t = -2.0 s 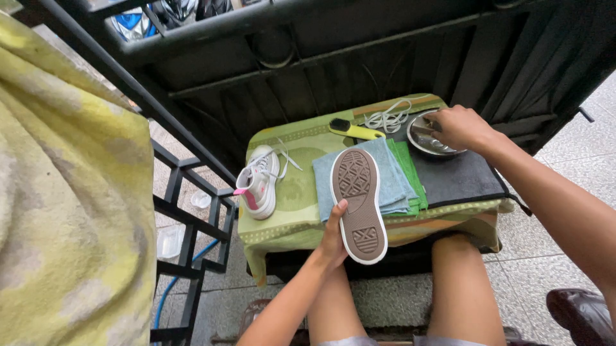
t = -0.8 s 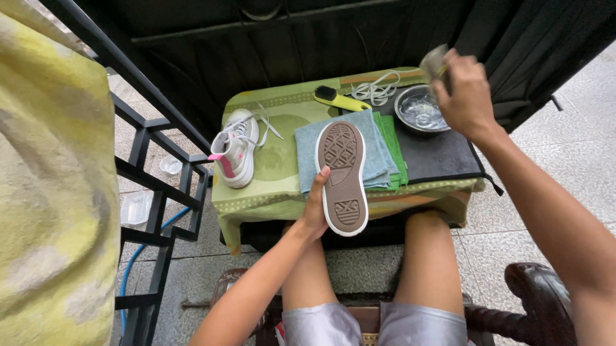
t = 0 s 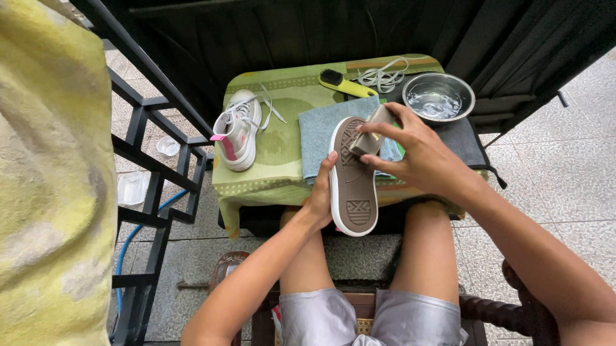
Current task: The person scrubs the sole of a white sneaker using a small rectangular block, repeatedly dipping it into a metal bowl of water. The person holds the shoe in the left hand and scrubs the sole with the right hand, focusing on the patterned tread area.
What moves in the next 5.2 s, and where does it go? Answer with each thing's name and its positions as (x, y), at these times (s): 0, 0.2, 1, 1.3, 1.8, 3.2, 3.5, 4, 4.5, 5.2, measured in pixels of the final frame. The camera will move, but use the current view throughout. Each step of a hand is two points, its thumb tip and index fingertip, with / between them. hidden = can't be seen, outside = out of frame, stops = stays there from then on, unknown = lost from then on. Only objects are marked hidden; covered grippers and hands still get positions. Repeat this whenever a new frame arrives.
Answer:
white sneaker with brown patterned sole: (354, 177) (349, 181) (359, 184) (353, 190) (366, 200) (372, 199) (367, 200) (366, 203) (374, 208) (363, 201)
small gray rectangular scrub brush: (372, 133) (361, 156) (364, 172) (353, 191) (385, 137) (387, 143) (391, 139) (369, 170) (398, 137) (395, 135)
left hand: (331, 151)/(362, 148) (335, 157)/(364, 153) (340, 152)/(375, 153) (332, 160)/(372, 161) (350, 161)/(384, 174) (356, 163)/(388, 178) (349, 161)/(385, 173) (355, 163)/(387, 170) (355, 161)/(391, 179) (345, 158)/(382, 167)
right hand: (364, 160)/(355, 129) (357, 194)/(350, 151) (359, 210)/(353, 166) (349, 228)/(341, 188) (378, 163)/(381, 124) (379, 172)/(383, 139) (383, 166)/(387, 126) (361, 204)/(360, 162) (386, 159)/(396, 123) (384, 160)/(393, 124)

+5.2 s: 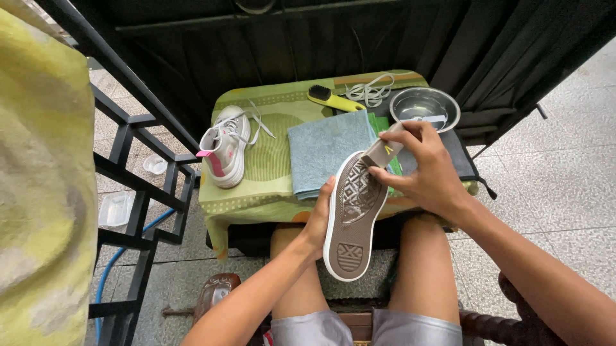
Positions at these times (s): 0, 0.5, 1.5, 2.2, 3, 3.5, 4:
white sneaker with brown patterned sole: (355, 214) (348, 210) (347, 212) (347, 208) (354, 223) (363, 227) (364, 229)
small gray rectangular scrub brush: (385, 146) (363, 198) (364, 203) (373, 191) (387, 163) (388, 162) (363, 208)
left hand: (335, 170)/(373, 179) (330, 169)/(371, 177) (326, 169)/(367, 181) (328, 168)/(366, 176) (339, 179)/(376, 189) (348, 183)/(378, 196) (351, 183)/(376, 191)
right hand: (375, 171)/(382, 134) (359, 237)/(355, 193) (363, 241)/(359, 198) (376, 222)/(376, 180) (380, 192)/(388, 154) (381, 190)/(388, 154) (357, 248)/(352, 202)

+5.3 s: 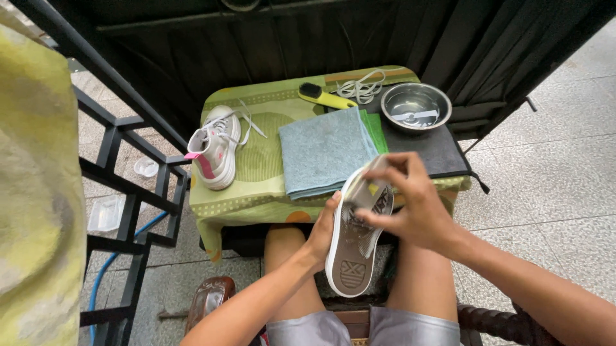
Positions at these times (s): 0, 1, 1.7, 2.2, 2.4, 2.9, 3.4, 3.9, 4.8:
white sneaker with brown patterned sole: (357, 232) (351, 225) (345, 217) (341, 213) (363, 237) (359, 232) (344, 218) (337, 207) (340, 207)
small gray rectangular scrub brush: (368, 186) (348, 228) (364, 190) (352, 221) (392, 155) (367, 193) (425, 101) (416, 93) (372, 152)
left hand: (343, 196)/(371, 198) (333, 190)/(359, 198) (329, 175)/(366, 188) (325, 171)/(362, 182) (352, 187)/(381, 200) (343, 194)/(371, 202) (319, 186)/(357, 193) (311, 178)/(347, 179) (318, 179)/(350, 177)
right hand: (362, 217)/(365, 177) (344, 267)/(337, 226) (360, 225)/(362, 184) (346, 260)/(344, 217) (381, 181)/(390, 141) (359, 228)/(361, 186) (414, 116)/(424, 92) (402, 106)/(413, 86) (371, 183)/(369, 137)

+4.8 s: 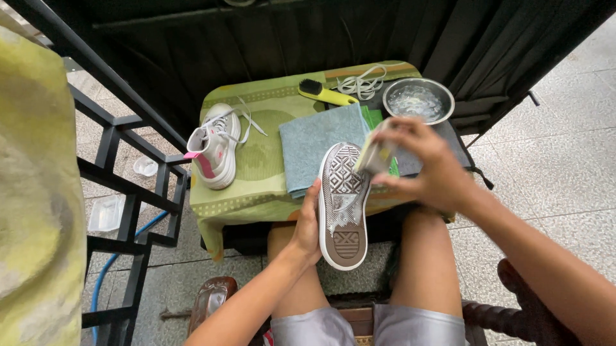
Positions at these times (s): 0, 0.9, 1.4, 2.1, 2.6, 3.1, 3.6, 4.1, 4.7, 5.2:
white sneaker with brown patterned sole: (344, 206) (345, 208) (352, 213) (339, 200) (335, 201) (328, 199) (328, 198) (346, 208) (337, 205) (352, 223)
small gray rectangular scrub brush: (375, 150) (348, 226) (356, 205) (345, 249) (361, 208) (352, 241) (345, 256) (354, 223) (370, 196) (355, 226)
left hand: (320, 177)/(353, 176) (321, 179)/(350, 184) (332, 187)/(356, 191) (315, 179)/(341, 183) (309, 170)/(338, 179) (304, 169)/(331, 178) (300, 175)/(332, 177) (321, 185)/(349, 188) (312, 174)/(337, 186) (331, 193)/(360, 191)
right hand: (375, 181)/(373, 134) (347, 267)/(339, 219) (350, 242)/(346, 194) (342, 289)/(339, 240) (355, 243)/(357, 197) (350, 283)/(345, 232) (342, 295)/(339, 250) (349, 257)/(352, 212) (363, 231)/(369, 186) (352, 258)/(347, 216)

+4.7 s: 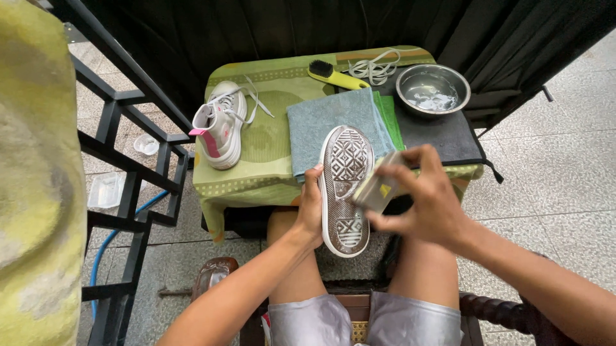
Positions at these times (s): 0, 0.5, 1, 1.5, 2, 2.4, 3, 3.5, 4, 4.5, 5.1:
white sneaker with brown patterned sole: (346, 191) (359, 211) (366, 214) (361, 209) (347, 202) (367, 218) (369, 224) (370, 229) (370, 230) (374, 232) (358, 215)
small gray rectangular scrub brush: (379, 184) (363, 213) (353, 245) (366, 214) (368, 228) (387, 175) (384, 176) (373, 200) (380, 195) (398, 163) (394, 167)
left hand: (321, 159)/(346, 171) (339, 179)/(369, 179) (347, 184)/(372, 195) (342, 179)/(369, 182) (323, 172)/(361, 174) (353, 181)/(375, 197) (354, 183)/(377, 203) (355, 188)/(374, 213) (352, 188)/(375, 206) (360, 186)/(387, 204) (342, 168)/(376, 183)
right hand: (370, 219)/(380, 174) (358, 246)/(356, 203) (353, 284)/(342, 239) (358, 249)/(360, 205) (366, 267)/(359, 217) (380, 213)/(383, 165) (373, 209)/(378, 166) (365, 236)/(365, 190) (370, 234)/(369, 183) (385, 193)/(394, 153) (384, 202)/(392, 155)

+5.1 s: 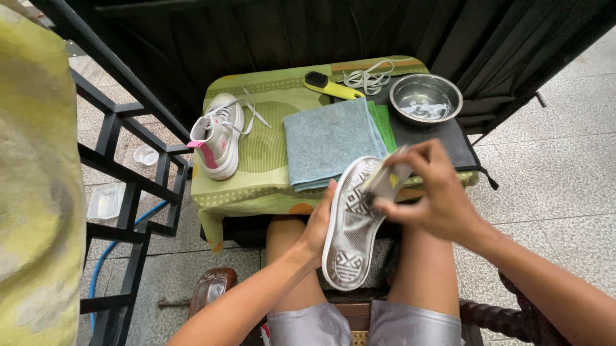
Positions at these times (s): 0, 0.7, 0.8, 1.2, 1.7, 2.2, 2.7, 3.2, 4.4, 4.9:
white sneaker with brown patterned sole: (354, 223) (342, 209) (341, 205) (354, 222) (359, 226) (353, 222) (354, 220) (358, 231) (366, 233) (362, 228)
small gray rectangular scrub brush: (388, 176) (362, 231) (372, 204) (365, 214) (372, 193) (364, 226) (392, 173) (362, 218) (379, 184) (369, 204)
left hand: (337, 177)/(371, 191) (319, 167)/(364, 176) (317, 165)/(359, 172) (333, 180)/(372, 184) (338, 185)/(379, 187) (334, 175)/(369, 184) (332, 179)/(365, 191) (343, 189)/(373, 201) (346, 187)/(380, 209) (343, 189)/(368, 200)
right hand: (379, 210)/(386, 164) (363, 274)/(352, 226) (367, 246)/(365, 193) (358, 250)/(358, 206) (367, 229)/(369, 181) (356, 266)/(354, 217) (379, 204)/(391, 163) (358, 260)/(352, 211) (365, 218)/(373, 173) (361, 244)/(360, 196)

